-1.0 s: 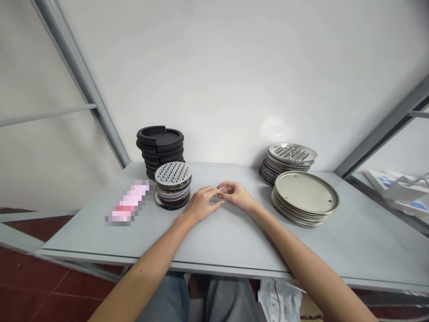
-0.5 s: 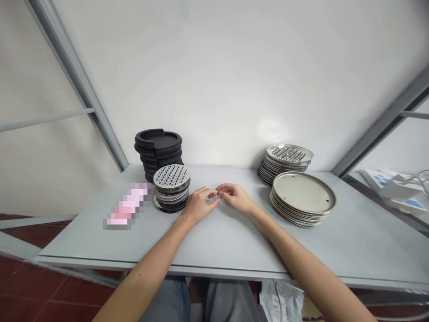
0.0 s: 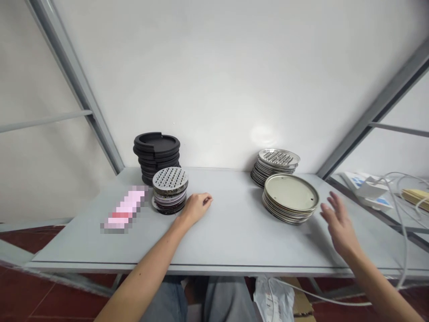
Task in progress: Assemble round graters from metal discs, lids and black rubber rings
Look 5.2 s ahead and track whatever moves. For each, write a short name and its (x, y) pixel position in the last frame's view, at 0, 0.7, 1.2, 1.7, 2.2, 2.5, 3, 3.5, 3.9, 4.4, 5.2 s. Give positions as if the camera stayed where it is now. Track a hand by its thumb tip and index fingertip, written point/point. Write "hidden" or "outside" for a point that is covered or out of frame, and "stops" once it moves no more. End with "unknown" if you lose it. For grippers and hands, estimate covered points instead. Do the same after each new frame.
stack of round metal lids: (290, 202) (281, 199) (247, 194) (228, 183) (226, 183) (228, 181) (235, 171) stops
stack of small perforated discs: (170, 192) (170, 192) (170, 192) (170, 192) (170, 192) (170, 192) (170, 192) (170, 192) (170, 192) (172, 191) (197, 178)
greenish round metal lid: (291, 192) (281, 190) (246, 185) (227, 175) (226, 174) (228, 172) (235, 164) stops
perforated metal grater disc: (170, 178) (170, 178) (170, 178) (170, 178) (170, 178) (170, 178) (170, 178) (170, 178) (170, 178) (171, 177) (197, 165)
left hand: (211, 200)/(213, 200) (212, 200)/(216, 199) (217, 200)/(219, 186) (211, 195)/(211, 179) (207, 194)/(209, 181) (206, 199)/(214, 196) (219, 211)/(219, 197) (220, 212)/(218, 198) (208, 215)/(212, 210) (175, 210)/(159, 188) (196, 194)/(184, 179)
right hand: (322, 204)/(329, 191) (287, 219)/(305, 192) (257, 211)/(267, 182) (231, 193)/(247, 169) (225, 201)/(220, 187) (227, 196)/(221, 183) (232, 184)/(227, 173) (232, 186)/(229, 173) (229, 186)/(226, 173) (211, 212)/(206, 203) (251, 191)/(254, 190)

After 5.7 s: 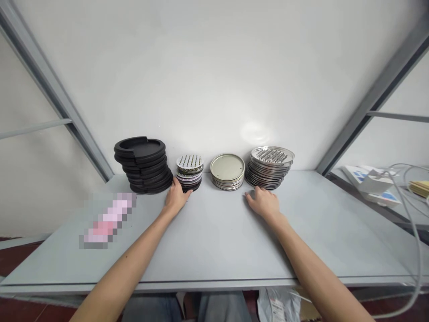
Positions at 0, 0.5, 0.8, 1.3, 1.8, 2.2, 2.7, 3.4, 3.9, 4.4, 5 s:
left hand: (190, 190)/(176, 177) (190, 189)/(176, 175) (187, 193)/(175, 179) (195, 197)/(196, 192) (203, 216)/(204, 197) stops
right hand: (248, 193)/(255, 194) (269, 195)/(278, 199) (250, 195)/(248, 195) (207, 200)/(206, 193) (210, 207)/(208, 196) (210, 212)/(208, 195) stops

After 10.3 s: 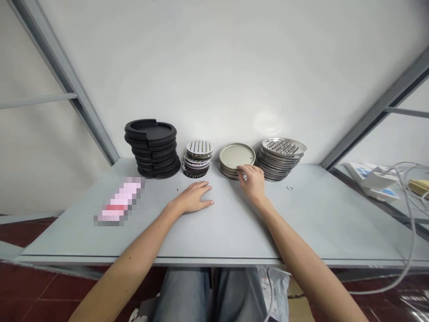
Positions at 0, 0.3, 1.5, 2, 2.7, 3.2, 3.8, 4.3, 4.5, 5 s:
greenish round metal lid: (237, 157) (238, 157) (233, 163) (220, 173) (214, 190) (214, 193) (215, 194) (217, 193) stops
left hand: (213, 202)/(212, 188) (213, 203)/(212, 188) (212, 189)/(209, 166) (212, 185)/(214, 181) (220, 203)/(219, 205) (219, 214)/(223, 199) (219, 213)/(221, 198) (217, 199)/(217, 194) (208, 189)/(209, 184) (209, 193)/(210, 185)
right hand: (240, 171)/(236, 168) (239, 172)/(236, 170) (237, 174)/(236, 164) (223, 187)/(217, 180) (236, 177)/(238, 168) (239, 178)/(238, 167) (235, 177)/(237, 165) (226, 186)/(222, 182) (224, 187)/(221, 182) (227, 185)/(224, 183)

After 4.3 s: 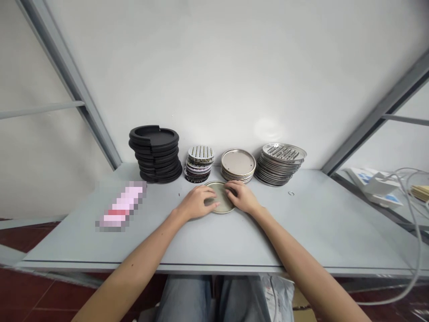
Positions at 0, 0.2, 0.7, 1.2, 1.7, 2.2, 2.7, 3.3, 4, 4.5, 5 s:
perforated metal grater disc: (201, 152) (201, 152) (201, 152) (201, 152) (201, 152) (201, 152) (201, 152) (201, 149) (207, 141) (219, 183) (219, 185)
left hand: (219, 204)/(219, 199) (210, 194)/(211, 189) (211, 198)/(212, 190) (211, 197)/(212, 188) (211, 197)/(213, 191) (199, 161)/(201, 157) (198, 158)/(199, 159) (197, 153)/(198, 154) (199, 143)/(201, 140) (205, 184)/(208, 182) (208, 190)/(211, 190)
right hand: (228, 191)/(223, 187) (226, 192)/(222, 187) (228, 190)/(226, 188) (235, 186)/(230, 186) (235, 186)/(232, 188) (233, 187)/(230, 191) (233, 188)/(230, 192) (233, 188)/(230, 191) (241, 177)/(235, 188) (237, 183)/(235, 179) (235, 186)/(231, 186)

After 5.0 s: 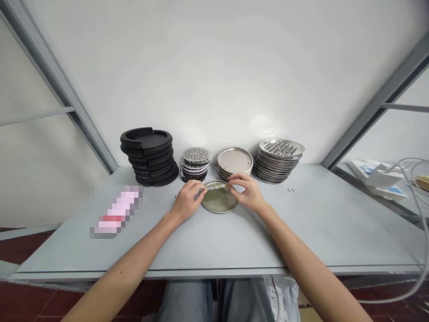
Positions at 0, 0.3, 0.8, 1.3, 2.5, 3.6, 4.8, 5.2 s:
greenish round metal lid: (219, 197) (219, 197) (217, 195) (217, 193) (216, 193) (214, 193) (218, 205) (218, 215)
perforated metal grater disc: (216, 186) (218, 189) (218, 190) (218, 191) (217, 192) (215, 193) (219, 205) (218, 215)
left hand: (204, 191)/(206, 191) (208, 201)/(211, 198) (206, 201)/(211, 198) (207, 202)/(211, 203) (210, 208)/(211, 204) (211, 209)/(207, 205) (210, 202)/(211, 198) (212, 208)/(212, 196)
right hand: (231, 186)/(227, 187) (236, 189)/(230, 183) (239, 190)/(231, 176) (232, 188)/(230, 183) (233, 187)/(230, 182) (226, 192)/(223, 190) (223, 199)/(220, 193) (223, 203)/(216, 199)

